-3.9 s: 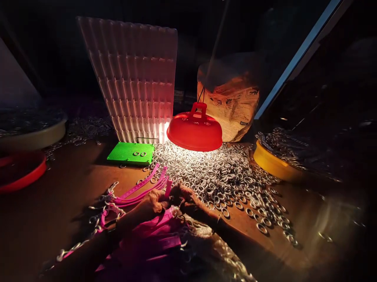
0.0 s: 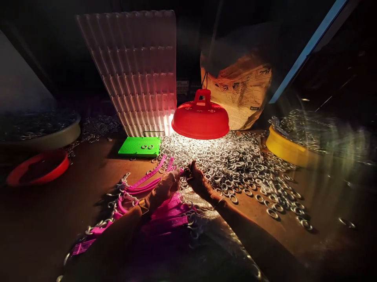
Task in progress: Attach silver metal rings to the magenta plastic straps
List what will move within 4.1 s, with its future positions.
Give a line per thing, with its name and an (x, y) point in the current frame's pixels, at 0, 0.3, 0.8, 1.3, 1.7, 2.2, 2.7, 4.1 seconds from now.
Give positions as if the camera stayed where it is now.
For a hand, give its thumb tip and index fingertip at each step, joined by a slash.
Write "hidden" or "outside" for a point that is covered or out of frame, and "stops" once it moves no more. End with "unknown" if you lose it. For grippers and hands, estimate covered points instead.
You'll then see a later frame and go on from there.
magenta plastic strap: (173, 180) (172, 183) (172, 186) (136, 215) (140, 229) (142, 225) (140, 227) (140, 231)
left hand: (183, 171)/(174, 177) (185, 174)/(174, 181) (183, 179)/(178, 185) (190, 223)/(187, 237) (190, 240)/(191, 256) (190, 238)/(192, 244) (190, 227)/(186, 238) (188, 239)/(186, 250)

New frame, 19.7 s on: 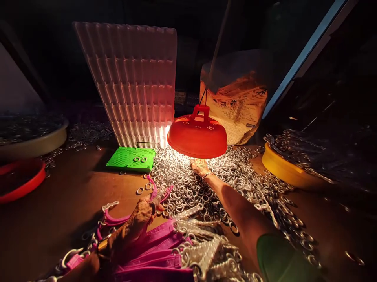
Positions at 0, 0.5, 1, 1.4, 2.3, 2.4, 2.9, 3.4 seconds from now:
magenta plastic strap: (152, 200) (149, 207) (146, 215) (148, 212) (151, 213) (154, 208) (170, 202) (175, 208)
silver metal ring: hidden (193, 162) (184, 180) (172, 206) (171, 196) (176, 191) (204, 188) (203, 204)

